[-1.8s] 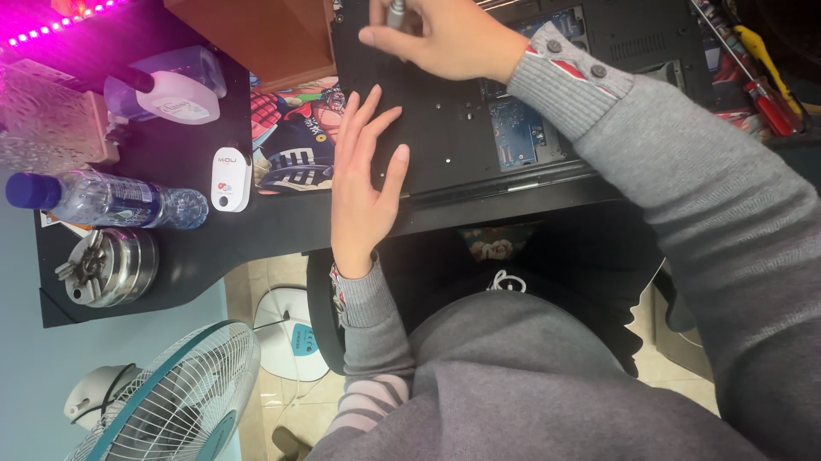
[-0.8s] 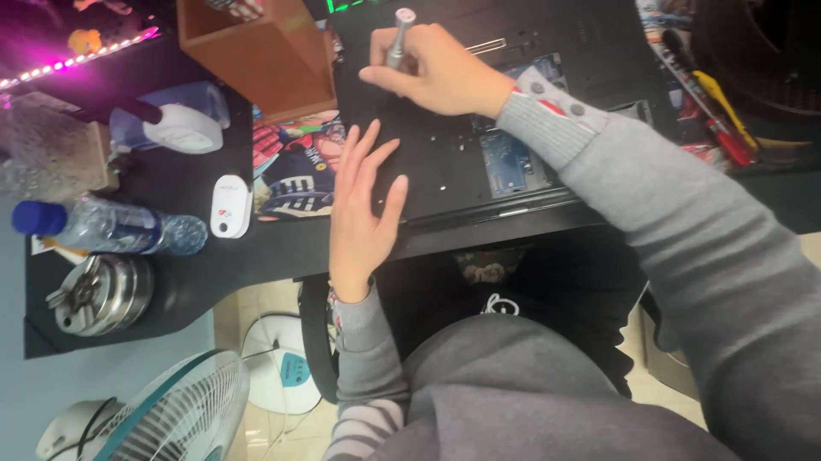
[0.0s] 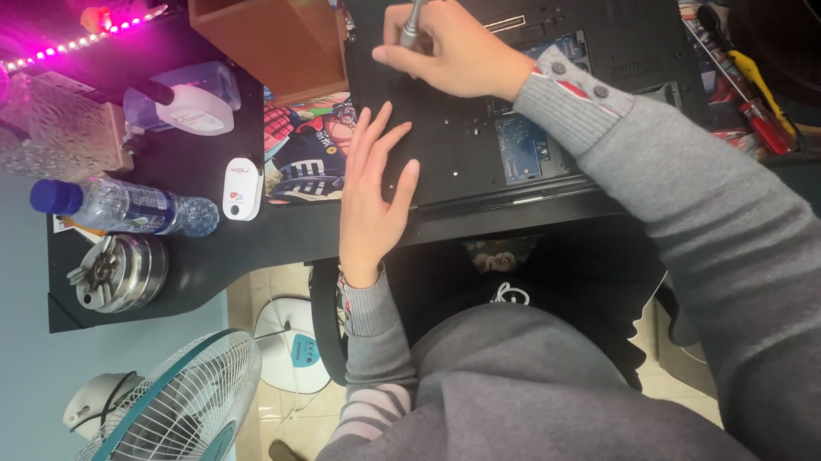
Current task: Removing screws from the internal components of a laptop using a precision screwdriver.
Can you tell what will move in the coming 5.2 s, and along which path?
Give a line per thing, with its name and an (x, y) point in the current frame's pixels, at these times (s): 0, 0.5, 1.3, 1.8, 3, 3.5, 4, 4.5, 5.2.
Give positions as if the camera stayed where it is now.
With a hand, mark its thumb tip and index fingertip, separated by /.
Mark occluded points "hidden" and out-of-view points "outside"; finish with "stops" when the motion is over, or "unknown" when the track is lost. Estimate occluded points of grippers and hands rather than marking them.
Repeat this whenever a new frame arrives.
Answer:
right hand: (374, 54)/(399, 64) (375, 47)/(397, 55) (374, 52)/(396, 60) (374, 62)/(401, 70) (374, 61)/(400, 69) (374, 55)/(398, 66) (373, 58)/(395, 67) (368, 57)/(392, 65) (369, 41)/(387, 47)

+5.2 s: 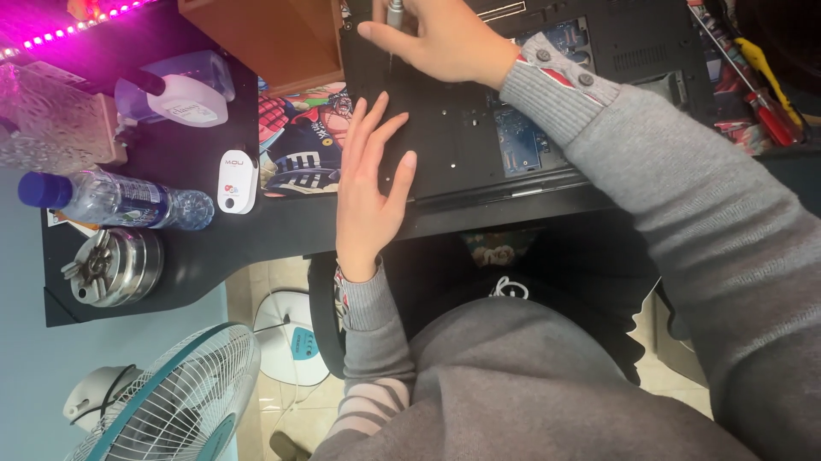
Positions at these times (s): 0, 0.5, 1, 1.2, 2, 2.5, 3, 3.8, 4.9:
right hand: (365, 28)/(383, 35) (365, 37)/(385, 42) (365, 39)/(386, 42) (366, 28)/(384, 35) (365, 32)/(381, 34) (362, 47)/(383, 54) (365, 34)/(384, 37) (362, 43)/(386, 47) (362, 42)/(383, 43)

